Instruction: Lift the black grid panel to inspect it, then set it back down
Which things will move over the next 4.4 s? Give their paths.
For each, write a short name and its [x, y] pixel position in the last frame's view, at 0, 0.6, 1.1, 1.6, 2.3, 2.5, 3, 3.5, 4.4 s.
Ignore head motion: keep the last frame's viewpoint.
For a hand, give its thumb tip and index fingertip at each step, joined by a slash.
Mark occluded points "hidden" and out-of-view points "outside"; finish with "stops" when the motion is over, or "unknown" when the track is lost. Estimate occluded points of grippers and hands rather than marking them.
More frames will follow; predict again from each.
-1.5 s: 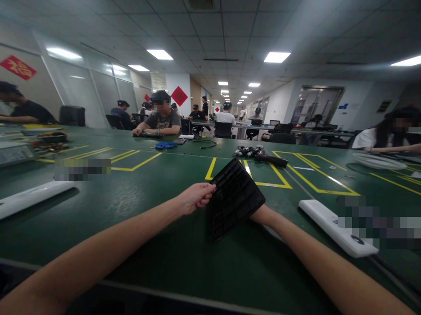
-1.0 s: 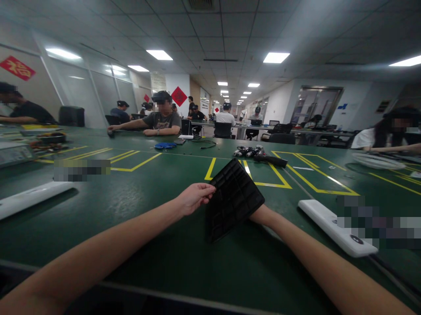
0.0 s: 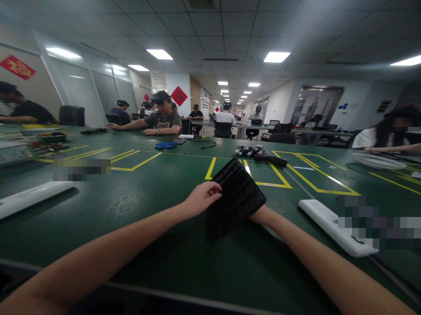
black grid panel: [236, 199] [236, 198] [203, 169] [179, 171] [148, 174] [148, 174] [148, 174] [148, 174] [159, 172]
small glossy black box: hidden hidden [259, 180] [276, 188] [280, 189] [279, 188] [275, 188] [275, 186] [270, 186]
left hand: [220, 196]/[222, 193] [222, 199]/[220, 192] [195, 174]/[188, 174] unknown
right hand: [230, 202]/[221, 189] [231, 201]/[223, 185] [260, 188]/[256, 179] [278, 190]/[279, 187] [233, 199]/[234, 189] [262, 185]/[265, 176] [276, 191]/[281, 188] [276, 191]/[282, 187] [272, 189]/[273, 186]

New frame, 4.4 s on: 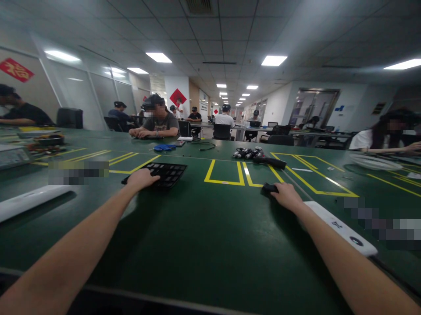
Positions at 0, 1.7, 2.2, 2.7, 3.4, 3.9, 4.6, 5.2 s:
black grid panel: [160, 175] [235, 201] [234, 201] [232, 203] [235, 203] [235, 201] [234, 199] [158, 175]
left hand: [163, 174]/[152, 176] [215, 191]/[218, 190] [217, 196]/[217, 199] [214, 204]/[219, 195] [220, 195]/[218, 199] [213, 186]/[213, 187] [223, 202]/[218, 192] [161, 176]/[149, 180]

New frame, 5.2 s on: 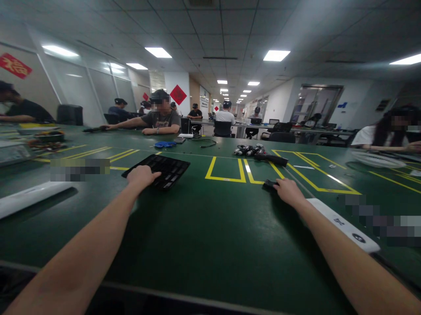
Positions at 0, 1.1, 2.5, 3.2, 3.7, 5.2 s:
black grid panel: [159, 171] [157, 177] hidden [229, 188] [236, 196] [242, 198]
small glossy black box: [270, 186] [285, 189] [274, 186] hidden hidden hidden
left hand: [162, 173]/[150, 176] [235, 218]/[234, 201] unknown
right hand: [274, 185]/[275, 186] [253, 189]/[251, 179] [275, 188]/[275, 183] [237, 200]/[232, 188] [233, 202]/[223, 188] [237, 202]/[227, 192]

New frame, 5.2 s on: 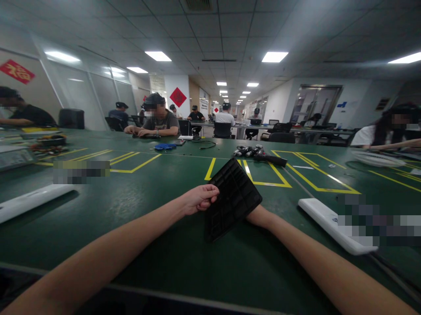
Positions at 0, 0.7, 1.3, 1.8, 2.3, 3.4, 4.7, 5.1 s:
black grid panel: [232, 198] [232, 198] [232, 198] [221, 182] [151, 177] stops
left hand: [220, 193]/[216, 194] [220, 193]/[214, 199] [217, 195]/[215, 190] [209, 186]/[205, 182] [157, 176]/[146, 179] [233, 231]/[231, 201] unknown
right hand: [230, 203]/[221, 192] [231, 202]/[221, 190] [229, 203]/[221, 187] [242, 193]/[235, 183] [271, 188]/[273, 186] [225, 209]/[223, 201] [264, 188]/[266, 183] [269, 187]/[272, 183]

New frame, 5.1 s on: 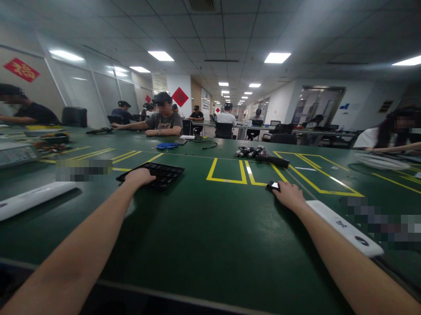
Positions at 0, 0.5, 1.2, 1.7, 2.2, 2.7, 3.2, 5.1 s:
black grid panel: [155, 176] [227, 174] [244, 189] [245, 189] [244, 189] [244, 189] [246, 190] [189, 164]
small glossy black box: [274, 187] [246, 185] hidden hidden hidden hidden hidden [271, 178]
left hand: [155, 175]/[145, 175] [219, 178]/[215, 176] [226, 185]/[225, 182] [227, 185]/[226, 186] [228, 189]/[229, 190] [230, 184]/[228, 186] [232, 183]/[229, 189] [188, 167]/[180, 171]
right hand: [274, 188]/[277, 184] [242, 191]/[240, 181] [240, 192]/[232, 181] [242, 193]/[232, 182] [242, 194]/[232, 183] [242, 194]/[232, 182] [243, 195]/[234, 184] [268, 183]/[269, 176]

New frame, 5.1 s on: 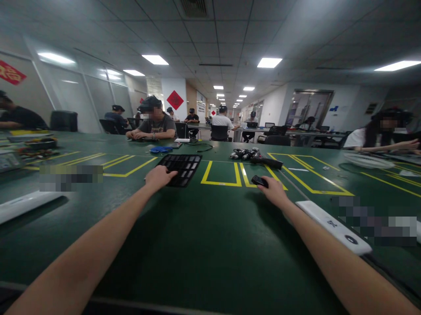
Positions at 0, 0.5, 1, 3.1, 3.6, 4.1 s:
black grid panel: [178, 170] [147, 179] [148, 180] [143, 180] [181, 170] [235, 198]
small glossy black box: [260, 181] [260, 188] [266, 191] [259, 188] [242, 187] hidden
left hand: [178, 172]/[169, 177] [159, 169]/[157, 170] [201, 189]/[205, 184] [144, 179]/[140, 178] [176, 174]/[173, 177] [224, 201]/[223, 190]
right hand: [258, 186]/[259, 179] [256, 189]/[261, 179] [222, 210]/[222, 198] [259, 189]/[264, 187] [242, 191]/[242, 185] [231, 202]/[225, 191]

